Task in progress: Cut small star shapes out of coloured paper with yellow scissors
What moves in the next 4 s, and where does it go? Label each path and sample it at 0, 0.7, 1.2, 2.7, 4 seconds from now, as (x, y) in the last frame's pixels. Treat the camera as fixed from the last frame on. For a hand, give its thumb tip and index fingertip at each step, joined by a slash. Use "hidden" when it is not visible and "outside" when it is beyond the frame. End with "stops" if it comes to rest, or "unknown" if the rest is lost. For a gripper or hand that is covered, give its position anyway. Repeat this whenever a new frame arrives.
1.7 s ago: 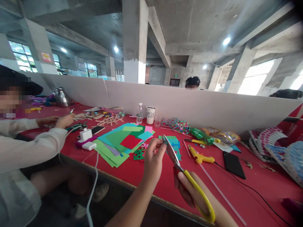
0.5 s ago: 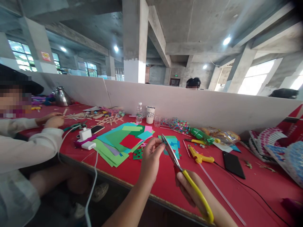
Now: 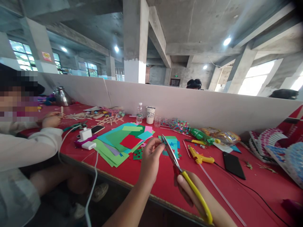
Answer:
yellow-handled scissors: (181, 172) (181, 170) (181, 171) (195, 155) (191, 158)
light blue paper with star cut-outs: (164, 144) (164, 144) (164, 144) (178, 156) (165, 156)
left hand: (164, 143)/(164, 147) (164, 143)/(164, 147) (164, 143)/(164, 146) (169, 151)/(169, 155) (162, 155)/(165, 151)
right hand: (178, 173)/(178, 188) (177, 171)/(179, 186) (177, 173)/(180, 186) (183, 157)/(189, 166) (182, 160)/(189, 170)

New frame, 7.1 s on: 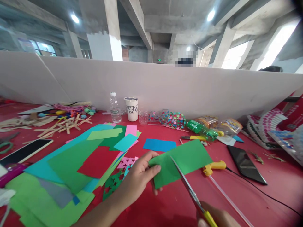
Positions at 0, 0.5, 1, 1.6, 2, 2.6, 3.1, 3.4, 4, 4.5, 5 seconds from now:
yellow-handled scissors: hidden hidden (152, 151) (204, 179) (218, 190) (208, 199) (204, 201) (206, 209) (205, 210) outside outside
green paper piece: (180, 163) (180, 167) (136, 145) (146, 148) (168, 177) (182, 209) (178, 211) (179, 211) (171, 203) (154, 184) (154, 188)
left hand: (162, 164)/(163, 163) (165, 169)/(166, 169) (133, 146)/(133, 142) (145, 148)/(143, 142) (170, 186)/(166, 175) (187, 220)/(181, 211) (187, 219)/(184, 207) (187, 223)/(186, 216) (182, 216)/(180, 214) (167, 200)/(165, 190) (167, 205)/(164, 203)

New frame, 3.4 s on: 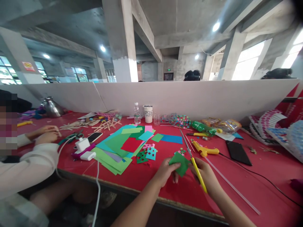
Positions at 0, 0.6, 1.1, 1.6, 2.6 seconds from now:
yellow-handled scissors: (192, 159) (191, 159) (196, 167) (191, 171) (193, 178)
green paper piece: (179, 164) (175, 159) (166, 150) (166, 152) (164, 153)
left hand: (182, 163)/(182, 164) (179, 159)/(179, 162) (171, 154)/(171, 152) (172, 155)/(171, 156) (171, 156)/(170, 162)
right hand: (186, 164)/(191, 167) (184, 160)/(190, 168) (191, 171)/(200, 183) (186, 176)/(198, 183) (186, 179)/(197, 194)

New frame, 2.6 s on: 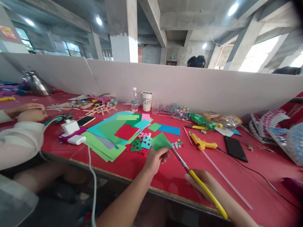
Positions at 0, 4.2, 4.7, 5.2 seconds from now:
yellow-handled scissors: (190, 172) hidden hidden (191, 182)
green paper piece: (160, 144) (155, 135) (154, 138) (141, 131)
left hand: (169, 148)/(167, 154) (172, 142)/(169, 152) (176, 141)/(174, 158) (159, 131)/(158, 145)

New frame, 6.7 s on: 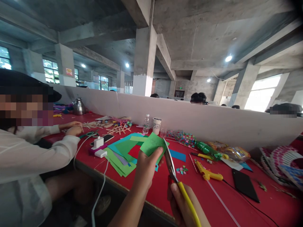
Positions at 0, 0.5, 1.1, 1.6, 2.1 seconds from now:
yellow-handled scissors: (178, 183) (185, 181) (181, 179) (179, 184) hidden
green paper piece: (154, 146) (157, 146) (159, 138) (157, 136) (144, 136)
left hand: (163, 147)/(162, 152) (166, 147)/(167, 153) (165, 147)/(163, 149) (162, 144)/(160, 147) (149, 145)/(148, 156)
right hand: (171, 183)/(168, 200) (179, 181)/(178, 198) (175, 178)/(175, 194) (169, 184)/(174, 198) unknown

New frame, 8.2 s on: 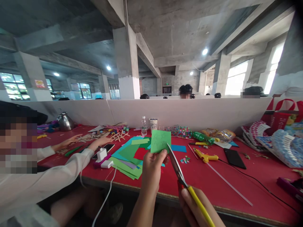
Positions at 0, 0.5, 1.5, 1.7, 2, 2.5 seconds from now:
yellow-handled scissors: (187, 187) (189, 185) (183, 153) (184, 154) (190, 159) (196, 161)
green paper piece: (160, 141) (162, 140) (170, 129) (172, 130) (175, 136) (179, 138)
left hand: (166, 150)/(167, 152) (166, 149)/(167, 154) (174, 135)/(173, 139) (176, 135)/(176, 139) (177, 142)/(177, 145) (180, 143)/(181, 145)
right hand: (182, 188)/(183, 205) (183, 184)/(186, 204) (177, 151)/(181, 161) (179, 151)/(182, 161) (184, 158)/(191, 167) (190, 160)/(198, 171)

